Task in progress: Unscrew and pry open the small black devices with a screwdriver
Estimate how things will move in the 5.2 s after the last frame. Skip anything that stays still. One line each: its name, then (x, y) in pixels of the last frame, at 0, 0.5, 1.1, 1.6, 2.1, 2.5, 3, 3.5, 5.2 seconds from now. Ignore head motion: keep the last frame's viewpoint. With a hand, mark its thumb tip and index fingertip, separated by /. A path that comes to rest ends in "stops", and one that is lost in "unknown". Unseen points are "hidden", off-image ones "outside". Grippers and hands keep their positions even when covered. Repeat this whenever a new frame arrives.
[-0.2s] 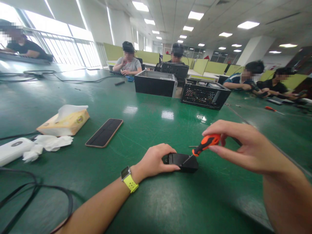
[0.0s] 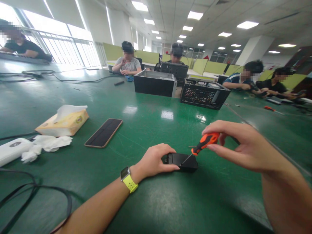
orange and black screwdriver: (200, 146) (199, 155) (206, 161) stops
slim silver screwdriver: hidden hidden (202, 143) (216, 155) (214, 158) (206, 164) (207, 159) (194, 164) (249, 138)
small black rectangular device: (181, 162) (181, 163) (180, 162) (181, 163) (182, 162) (181, 160) (181, 162) (183, 161) (229, 134)
left hand: (180, 170)/(177, 156) (180, 170)/(177, 156) (180, 170)/(177, 156) (180, 168)/(176, 156) (180, 166)/(176, 156) (179, 167)/(175, 155) (179, 169)/(177, 157) (178, 165)/(175, 152) (171, 152)/(172, 152)
right hand: (210, 148)/(205, 138) (195, 160)/(195, 158) (205, 146)/(207, 144) (223, 151)/(222, 154) (216, 157)/(216, 158) (203, 173)/(209, 173) (198, 164)/(194, 148) (187, 169)/(186, 157) (242, 136)/(249, 141)

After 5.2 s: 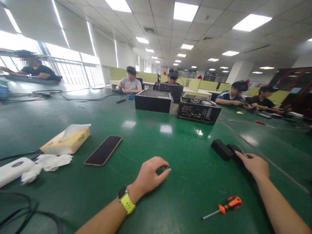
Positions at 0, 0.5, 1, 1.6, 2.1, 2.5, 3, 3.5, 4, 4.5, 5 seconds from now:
orange and black screwdriver: (226, 207) (226, 207) (226, 207) (226, 212) (217, 189) (217, 184) (216, 157) (217, 171) (209, 172) (207, 160) (194, 146)
slim silver screwdriver: (243, 153) (208, 158) (198, 168) (203, 188) (205, 191) stops
small black rectangular device: (236, 153) (197, 160) (176, 180) stops
left hand: (169, 169)/(169, 169) (173, 176)/(171, 155) (176, 188)/(175, 173) (174, 186)/(174, 173) stops
right hand: (236, 151)/(245, 156) (201, 162)/(202, 157) (199, 177)/(195, 166) (214, 202)/(212, 205) (204, 168)/(198, 165) (211, 164)/(209, 159) (205, 158)/(202, 163) (201, 165)/(203, 169) (202, 161)/(198, 175) (191, 159)/(195, 168) (185, 145)/(191, 151)

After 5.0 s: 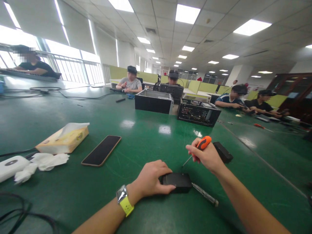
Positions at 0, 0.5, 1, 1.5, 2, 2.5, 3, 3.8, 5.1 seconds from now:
orange and black screwdriver: (197, 150) (198, 153) (198, 155) (201, 158) (201, 159) (201, 161) (199, 157) (198, 159) (202, 164)
right hand: (186, 147)/(192, 153) (188, 145)/(194, 157) (194, 145)/(191, 154) (201, 148)/(201, 153) (205, 154)/(202, 151) (204, 154)/(199, 147) (204, 156)/(197, 147) (203, 157)/(197, 147) (208, 164)/(208, 162)

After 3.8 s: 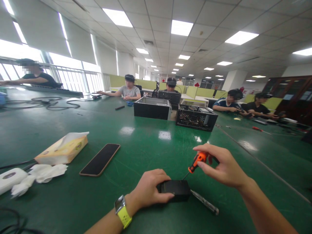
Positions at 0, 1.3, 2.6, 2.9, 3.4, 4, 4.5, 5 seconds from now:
orange and black screwdriver: (195, 164) (199, 170) (199, 168) (197, 167) (197, 168) (197, 168) (198, 171) (199, 171)
right hand: (199, 162)/(194, 152) (204, 170)/(205, 167) (203, 164)/(208, 164) (204, 165)/(203, 161) (203, 166)/(204, 163) (203, 166)/(206, 165) (203, 167)/(208, 167) (202, 166)/(207, 167)

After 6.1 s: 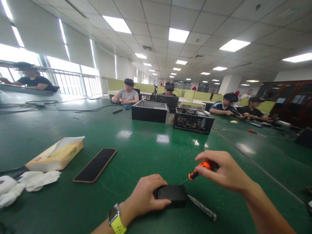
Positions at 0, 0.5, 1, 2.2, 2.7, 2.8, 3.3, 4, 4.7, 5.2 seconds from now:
orange and black screwdriver: (195, 174) (193, 170) (195, 172) (187, 177) (187, 177) (187, 177) (187, 177) (184, 178) (187, 181) (189, 182)
right hand: (197, 168)/(196, 164) (199, 168)/(192, 159) (197, 167)/(193, 158) (189, 167)/(189, 165) (189, 167)/(189, 165) (189, 167)/(189, 165) (189, 167)/(190, 165) (192, 172)/(186, 164) (192, 178)/(187, 163) (193, 175)/(188, 164)

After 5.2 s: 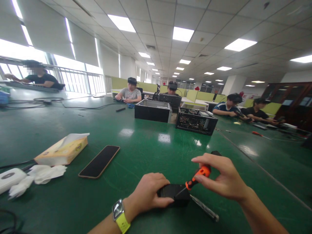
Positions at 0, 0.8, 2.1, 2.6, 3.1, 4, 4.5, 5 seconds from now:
right hand: (197, 175)/(192, 163) (197, 177)/(192, 167) (199, 179)/(191, 169) (199, 179)/(192, 168) (195, 186)/(207, 182) (200, 178)/(194, 168) (199, 176)/(193, 167) (200, 175)/(192, 164)

